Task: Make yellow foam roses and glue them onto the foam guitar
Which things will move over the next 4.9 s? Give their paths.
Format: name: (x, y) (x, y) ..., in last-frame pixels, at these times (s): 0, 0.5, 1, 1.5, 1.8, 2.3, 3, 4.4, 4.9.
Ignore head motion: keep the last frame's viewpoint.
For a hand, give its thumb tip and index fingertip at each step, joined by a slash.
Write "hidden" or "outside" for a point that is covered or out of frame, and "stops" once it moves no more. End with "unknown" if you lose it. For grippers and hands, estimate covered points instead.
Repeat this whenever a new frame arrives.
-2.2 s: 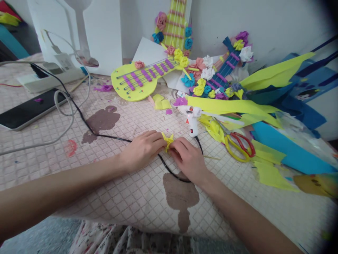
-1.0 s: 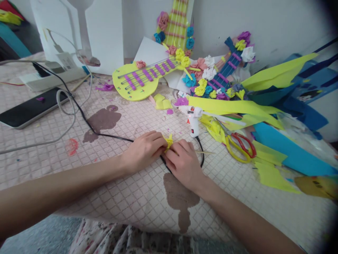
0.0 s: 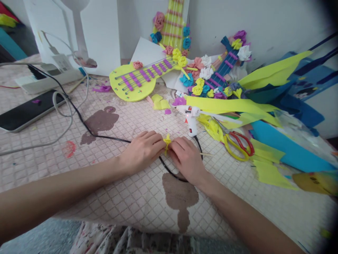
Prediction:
white hot glue gun: (191, 116) (191, 116) (191, 116) (191, 116) (191, 116) (191, 116) (191, 116) (189, 111) (208, 142)
thin wooden skewer: (201, 154) (198, 151) (194, 148) (199, 148) (201, 154) (201, 155) (199, 154) hidden (206, 135)
right hand: (169, 149)/(169, 152) (167, 152)/(171, 157) (164, 155)/(166, 159) (171, 150)/(170, 150) (170, 149)/(170, 151) (170, 149)/(170, 151) (170, 150)/(168, 152) (184, 121)/(186, 121) (204, 160)/(205, 160)

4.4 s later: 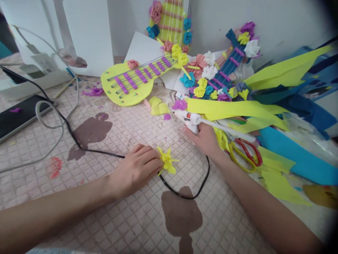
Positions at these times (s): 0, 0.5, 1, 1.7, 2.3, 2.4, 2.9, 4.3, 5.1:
white hot glue gun: (191, 120) (217, 165) (206, 171) (203, 170) (214, 159) (213, 157) (210, 153) (192, 120) (192, 120)
left hand: (162, 168)/(162, 169) (160, 167)/(165, 165) (161, 164)/(165, 164) (162, 163)/(165, 163) (163, 159)/(166, 161) (163, 159)/(166, 161) (162, 159)/(164, 154) (162, 159)/(166, 147) (162, 159)/(166, 147)
right hand: (185, 130)/(187, 128) (209, 179)/(210, 178) (203, 182)/(208, 182) (200, 179)/(210, 184) (206, 171)/(204, 170) (205, 169)/(204, 171) (202, 162)/(207, 176) (182, 159)/(181, 149) (173, 160)/(173, 147)

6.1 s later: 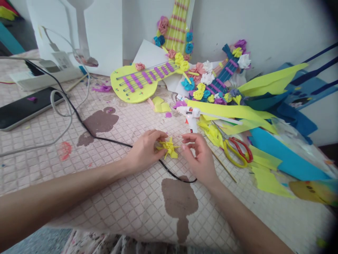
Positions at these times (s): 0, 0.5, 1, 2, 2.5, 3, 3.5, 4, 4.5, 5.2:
yellow paper flower with spiky petals: (169, 147) (168, 146) (169, 148) (169, 148) (166, 147) (163, 143) (163, 143) (164, 144) stops
thin wooden skewer: (218, 159) (218, 159) (221, 158) (223, 162) (210, 148) (185, 152) (188, 147) (179, 148) (179, 146) (182, 154)
left hand: (164, 149)/(167, 139) (164, 149)/(168, 139) (164, 149)/(168, 138) (163, 145)/(166, 137) (160, 140)/(162, 137) (157, 137)/(161, 136) (154, 138)/(158, 136) (141, 125)/(141, 125) (140, 122)/(142, 117) (161, 151)/(162, 149)
right hand: (184, 147)/(182, 137) (175, 151)/(173, 138) (209, 141)/(207, 141) (213, 148)/(215, 152) (210, 149)/(204, 145) (189, 154)/(185, 155) (179, 154)/(181, 150) (175, 150)/(175, 152) (177, 147)/(176, 147) (176, 153)/(176, 154)

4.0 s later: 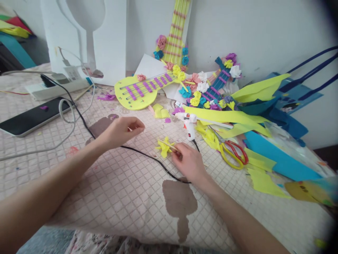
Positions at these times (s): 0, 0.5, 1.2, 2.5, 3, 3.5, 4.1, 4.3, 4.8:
thin wooden skewer: (178, 151) (178, 148) (181, 156) (200, 159) stops
left hand: (143, 130)/(142, 130) (142, 128)/(144, 123) (161, 154)/(162, 152) (164, 153)/(161, 155) (163, 153)/(162, 156) (162, 154)/(162, 156) (164, 154)/(159, 155) (164, 154)/(161, 155) (165, 154)/(163, 154)
right hand: (175, 153)/(174, 155) (176, 150)/(175, 150) (176, 155)/(175, 157) (168, 158)/(169, 154) (167, 156)/(167, 155) stops

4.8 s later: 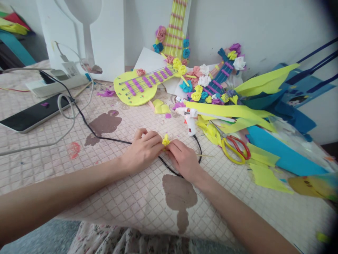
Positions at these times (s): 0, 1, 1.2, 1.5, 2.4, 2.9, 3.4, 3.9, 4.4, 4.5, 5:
white hot glue gun: (189, 117) (189, 117) (189, 117) (189, 117) (198, 121) (191, 145) (188, 144) (188, 146) (188, 145) (189, 146) (196, 146)
thin wooden skewer: (198, 155) (200, 156) (173, 148) (195, 145) (213, 152) (224, 156) stops
left hand: (165, 149)/(163, 149) (162, 147)/(160, 149) (163, 147)/(161, 149) (163, 145)/(161, 148) (158, 142)/(160, 145) (156, 142)/(159, 144) (157, 142)/(160, 143) (157, 141)/(160, 143) (158, 141)/(160, 143) stops
right hand: (168, 150)/(165, 151) (168, 150)/(169, 151) (171, 151)/(170, 153) (199, 146)/(197, 148) (195, 135)/(198, 141) (192, 160)/(195, 165) (191, 159)/(197, 165) (191, 161)/(191, 160) (191, 160)/(191, 160) (192, 160)/(193, 161) (196, 161)/(201, 163)

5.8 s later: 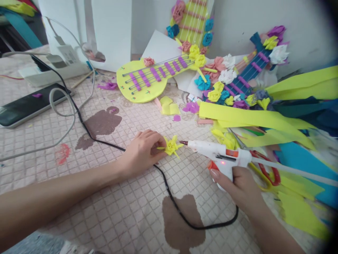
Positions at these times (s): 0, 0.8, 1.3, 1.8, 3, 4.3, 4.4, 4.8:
white hot glue gun: (220, 157) (210, 128) (211, 132) stops
left hand: (165, 151)/(163, 149) (165, 152)/(163, 149) (165, 152)/(163, 149) (166, 152)/(164, 149) (165, 154)/(164, 150) (164, 154)/(167, 154) stops
right hand: (211, 169)/(211, 174) (203, 140)/(208, 133) (198, 156)/(198, 154) (178, 155)/(175, 150) (181, 158)/(176, 151) (177, 160)/(175, 152) stops

